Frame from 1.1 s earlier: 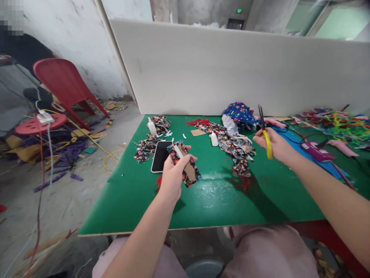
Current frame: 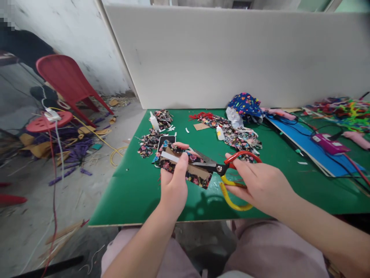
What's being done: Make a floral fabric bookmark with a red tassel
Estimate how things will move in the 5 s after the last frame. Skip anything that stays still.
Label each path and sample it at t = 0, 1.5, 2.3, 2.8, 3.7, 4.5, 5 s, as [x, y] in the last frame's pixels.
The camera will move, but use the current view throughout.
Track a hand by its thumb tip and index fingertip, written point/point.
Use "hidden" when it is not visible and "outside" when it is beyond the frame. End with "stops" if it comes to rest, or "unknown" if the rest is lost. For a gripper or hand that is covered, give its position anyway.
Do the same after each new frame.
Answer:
scissors with red and yellow handles: [223, 171] [218, 173] [217, 174] [215, 178] [214, 176] stops
left hand: [184, 152]/[184, 148] [166, 150]/[188, 149] [168, 155]/[189, 153] [167, 157]/[186, 153] [167, 155]/[188, 153] [171, 157]/[190, 152] [172, 158]/[189, 149]
right hand: [226, 184]/[232, 162] [226, 182]/[232, 179] [220, 187]/[223, 173] [218, 189]/[222, 179] [217, 186]/[221, 180] [215, 185]/[220, 177] [215, 185]/[219, 176]

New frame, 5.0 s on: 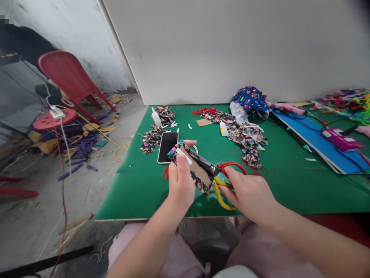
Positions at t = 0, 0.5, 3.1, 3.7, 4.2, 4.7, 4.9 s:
scissors with red and yellow handles: [216, 171] [216, 172] [217, 170] [217, 171] [219, 170] [225, 164] [226, 161]
right hand: [221, 182]/[224, 173] [222, 180]/[227, 178] [220, 182]/[225, 175] [221, 180]/[226, 178] [223, 179]/[229, 181] [227, 176]/[231, 172] [226, 177]/[232, 169]

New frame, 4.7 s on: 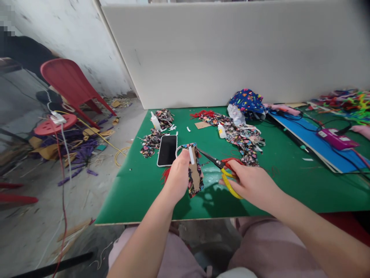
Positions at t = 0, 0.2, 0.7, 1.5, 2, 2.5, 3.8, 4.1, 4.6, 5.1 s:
floral fabric-covered cardboard bookmark: [193, 170] [192, 168] [188, 162] [213, 156] [215, 158] [211, 163] [214, 178] [214, 177] [213, 178] [212, 180]
scissors with red and yellow handles: [222, 166] [223, 163] [222, 153] stops
short red string: hidden hidden hidden hidden hidden hidden [193, 165] [205, 169] [195, 168] hidden
left hand: [181, 149]/[199, 158] [186, 146]/[199, 156] [189, 147]/[195, 154] [201, 159]/[198, 152] [197, 189]/[197, 186] unknown
right hand: [224, 178]/[228, 173] [223, 178]/[229, 171] [225, 159]/[225, 156] [217, 158]/[213, 153] [220, 158]/[217, 154] [216, 161]/[212, 156] [215, 166]/[212, 166] [208, 172]/[206, 172] [210, 174]/[209, 169] [217, 182]/[209, 180]

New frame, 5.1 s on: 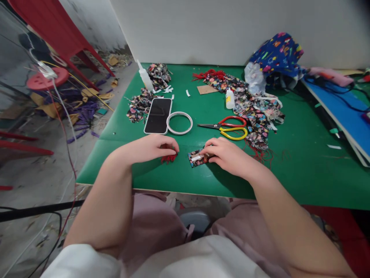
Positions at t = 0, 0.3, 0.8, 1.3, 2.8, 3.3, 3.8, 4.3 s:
left hand: [177, 152]/[180, 156] [192, 154]/[189, 155] [191, 163]/[192, 165] [191, 171]/[191, 165] [195, 180]/[192, 168] [195, 179]/[192, 168] [195, 179]/[191, 168] [198, 178]/[194, 171]
right hand: [210, 159]/[201, 156] [204, 152]/[202, 152] [205, 154]/[203, 154] [196, 158]/[195, 160] [193, 160]/[193, 161] [193, 159]/[193, 161] [194, 158]/[193, 160] [214, 146]/[203, 146]

